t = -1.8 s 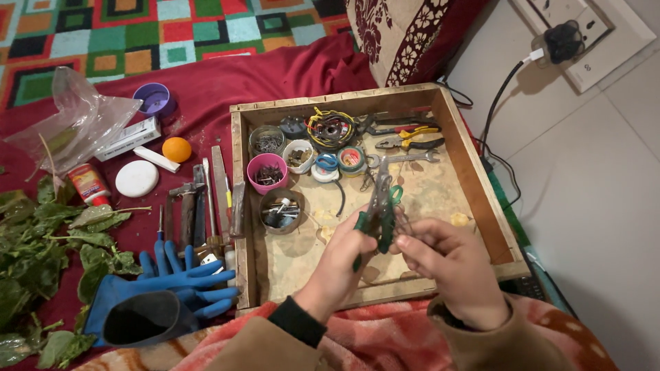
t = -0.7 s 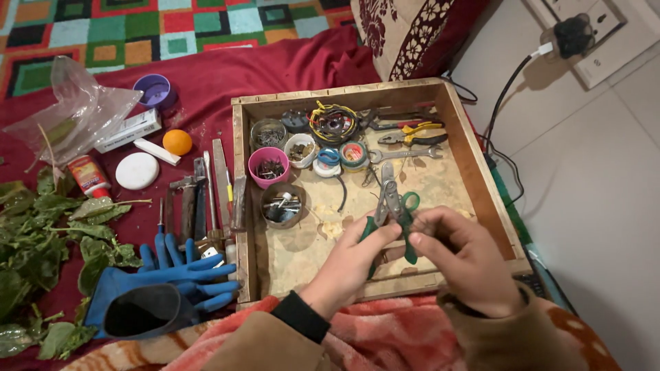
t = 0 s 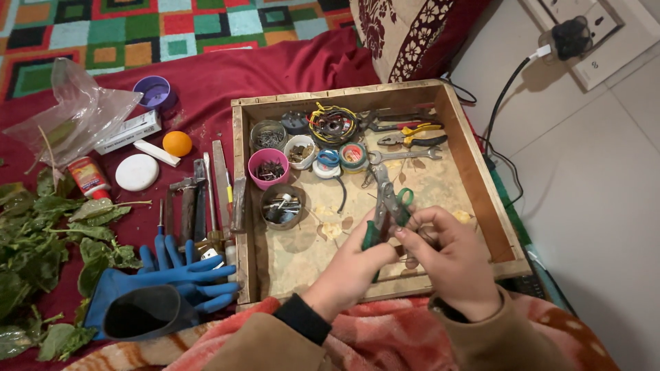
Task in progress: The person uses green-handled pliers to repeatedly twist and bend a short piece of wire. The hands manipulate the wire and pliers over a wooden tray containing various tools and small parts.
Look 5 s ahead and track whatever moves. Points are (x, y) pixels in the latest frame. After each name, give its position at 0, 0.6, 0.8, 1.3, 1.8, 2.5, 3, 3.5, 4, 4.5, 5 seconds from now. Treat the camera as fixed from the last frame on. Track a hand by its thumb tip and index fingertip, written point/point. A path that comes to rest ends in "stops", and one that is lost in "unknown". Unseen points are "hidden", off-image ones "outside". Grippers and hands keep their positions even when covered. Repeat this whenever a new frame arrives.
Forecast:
green-handled pliers: (388, 209) (390, 212) (392, 213) (384, 206) (386, 200) (368, 206) (362, 202) (369, 205) (382, 200) (376, 200) (376, 203)
short piece of thin wire: (405, 229) (408, 222) (412, 220) (395, 224) (411, 227) (404, 223) (387, 234) (433, 227) (437, 189) (433, 202) (408, 214)
left hand: (397, 252)/(409, 205) (400, 254)/(414, 208) (405, 253)/(413, 210) (400, 227)/(407, 203) (387, 220)/(395, 200) (377, 207)/(364, 232) (367, 198)/(360, 218) (379, 207)/(364, 226) (368, 205)/(385, 194) (370, 245)/(390, 214) (392, 234)/(398, 216)
right hand: (399, 234)/(407, 234) (406, 232)/(411, 219) (407, 229)/(415, 219) (404, 230)/(404, 221) (417, 220)/(417, 215) (395, 226)/(404, 217) (383, 238)/(391, 239) (410, 228)/(405, 205) (438, 204)/(415, 207) (422, 215)/(407, 206) (399, 234)/(396, 228)

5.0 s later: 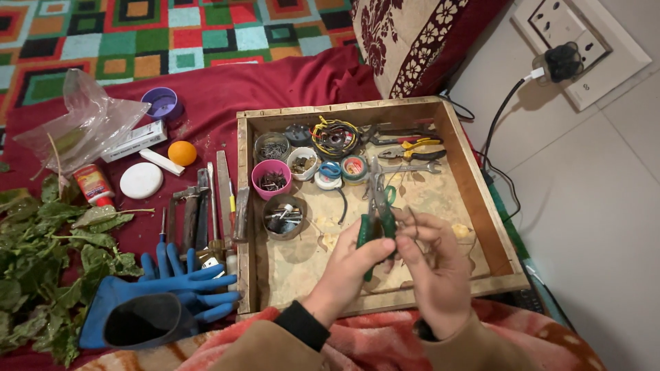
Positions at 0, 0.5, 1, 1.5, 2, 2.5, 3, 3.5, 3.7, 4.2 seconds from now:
green-handled pliers: (377, 213) (385, 217) (388, 222) (391, 223) (388, 223) (395, 228) (393, 225) (401, 228) (404, 233) (392, 221)
short piece of thin wire: (408, 225) (410, 232) (410, 237) (414, 237) (412, 229) (413, 233) (415, 225) (416, 236) stops
left hand: (394, 244)/(399, 227) (397, 249)/(399, 240) (396, 260)/(403, 242) (398, 261)/(404, 244) (393, 257)/(400, 254) (403, 261)/(402, 251) (402, 263)/(395, 248) (397, 257)/(376, 215) (396, 247)/(383, 217) (387, 246)/(366, 204)
right hand: (400, 244)/(397, 239) (410, 241)/(407, 232) (406, 249)/(401, 227) (403, 248)/(398, 240) (413, 237)/(410, 235) (429, 238)/(428, 235) (416, 230)/(417, 203) (417, 248)/(424, 223) (392, 249)/(406, 219) (432, 234)/(416, 241)

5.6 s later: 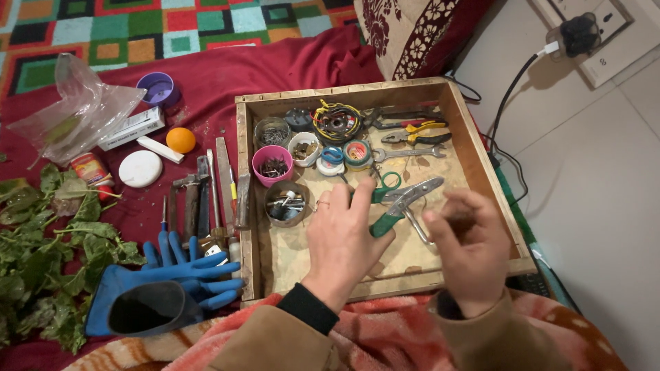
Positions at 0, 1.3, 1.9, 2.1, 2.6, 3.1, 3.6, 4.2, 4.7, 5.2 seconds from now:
green-handled pliers: (397, 204) (399, 217) (398, 222) (397, 222) (398, 224) (399, 225) (393, 214) stops
short piece of thin wire: hidden (420, 209) (411, 212) (410, 212) (412, 212) (409, 215) (401, 216) (407, 213) stops
left hand: (390, 229)/(370, 184) (389, 246)/(377, 194) (393, 251)/(378, 202) (394, 251)/(378, 202) (388, 256)/(381, 207) (397, 253)/(380, 207) (395, 243)/(372, 198) (400, 247)/(380, 196) (398, 244)/(378, 193) (391, 243)/(382, 186)
right hand: (430, 220)/(437, 204) (422, 217)/(422, 206) (412, 216)/(407, 214) (414, 214)/(409, 213) (414, 213)/(409, 209) (407, 212)/(403, 206) (401, 219)/(400, 211) (406, 213)/(414, 208) (404, 220)/(404, 209) (406, 220)/(406, 202)

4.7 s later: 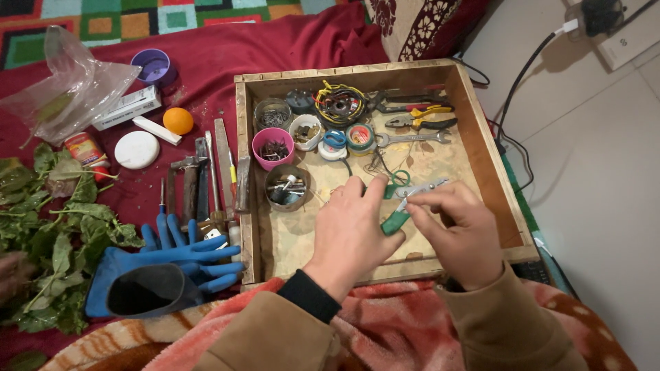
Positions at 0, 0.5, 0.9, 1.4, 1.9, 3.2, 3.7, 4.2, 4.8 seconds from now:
green-handled pliers: (399, 200) (402, 201) (399, 205) (400, 200) (404, 193) (403, 193) (405, 194) (385, 182) (373, 177)
short piece of thin wire: (408, 200) (412, 199) (407, 204) (407, 201) (426, 194) (425, 202) (416, 210) (415, 198) (416, 187)
left hand: (402, 231)/(383, 179) (395, 229)/(388, 171) (399, 232)/(390, 178) (404, 230)/(386, 175) (411, 241)/(417, 190) (405, 230)/(409, 187) (407, 230)/(415, 201) (385, 210)/(398, 191) (374, 176)/(391, 188)
right hand: (409, 207)/(409, 196) (411, 207)/(412, 188) (405, 209)/(404, 197) (408, 203)/(407, 188) (441, 197)/(449, 167) (414, 210)/(414, 219) (418, 213)/(418, 225) (420, 204)/(421, 194) (411, 210)/(416, 171)

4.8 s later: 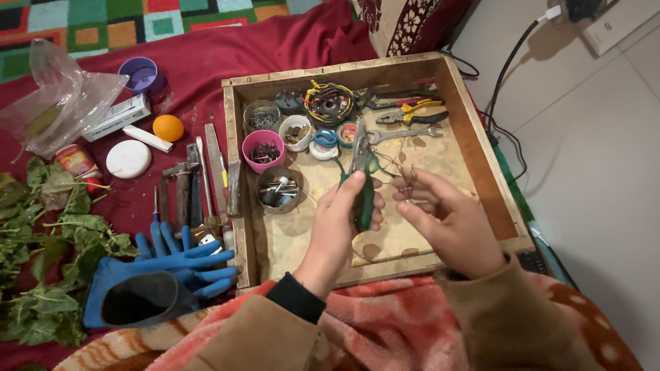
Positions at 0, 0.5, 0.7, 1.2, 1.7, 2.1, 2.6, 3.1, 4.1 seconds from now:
green-handled pliers: (361, 175) (353, 175) (351, 173) (355, 172) (378, 182) (390, 192) (394, 194) (396, 193) (392, 180)
short piece of thin wire: (404, 183) (392, 204) (360, 213) (377, 207) (388, 207) (407, 195) (405, 188) (408, 190) (404, 184)
left hand: (362, 174)/(380, 186) (355, 172)/(375, 183) (361, 176)/(367, 179) (368, 181)/(376, 185) (386, 188)/(391, 201) (397, 207)/(396, 196) (402, 215)/(390, 190) (399, 218)/(381, 182) (391, 223)/(339, 149)
right hand: (401, 207)/(405, 167) (382, 211)/(380, 195) (381, 220)/(379, 206) (378, 235)/(381, 200) (387, 218)/(395, 194) (408, 199)/(411, 208) (409, 192)/(413, 219) (410, 196)/(412, 220) (405, 190)/(406, 175)

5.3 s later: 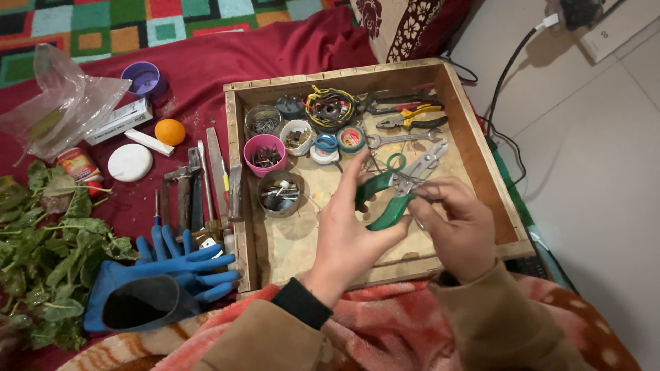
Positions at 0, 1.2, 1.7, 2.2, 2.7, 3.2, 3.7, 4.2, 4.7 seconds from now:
green-handled pliers: (402, 184) (386, 188) (393, 194) (395, 198) (408, 212) (412, 225) (407, 213) stops
short piece of thin wire: (410, 182) (393, 187) (401, 196) (408, 200) (421, 214) (429, 221) (423, 207) stops
left hand: (408, 219)/(365, 147) (393, 201)/(378, 170) (399, 204)/(392, 181) (397, 214)/(362, 148) (409, 227)/(382, 160) (419, 233)/(426, 214) (410, 222)/(418, 204) (415, 229)/(415, 206) (406, 220)/(408, 197)
right hand: (412, 201)/(420, 191) (413, 197)/(409, 198) (414, 207)/(427, 180) (422, 219)/(424, 198) (441, 247)/(432, 197) (433, 243)/(423, 200) (439, 220)/(441, 215) (424, 234)/(414, 223) (419, 220)/(421, 219)

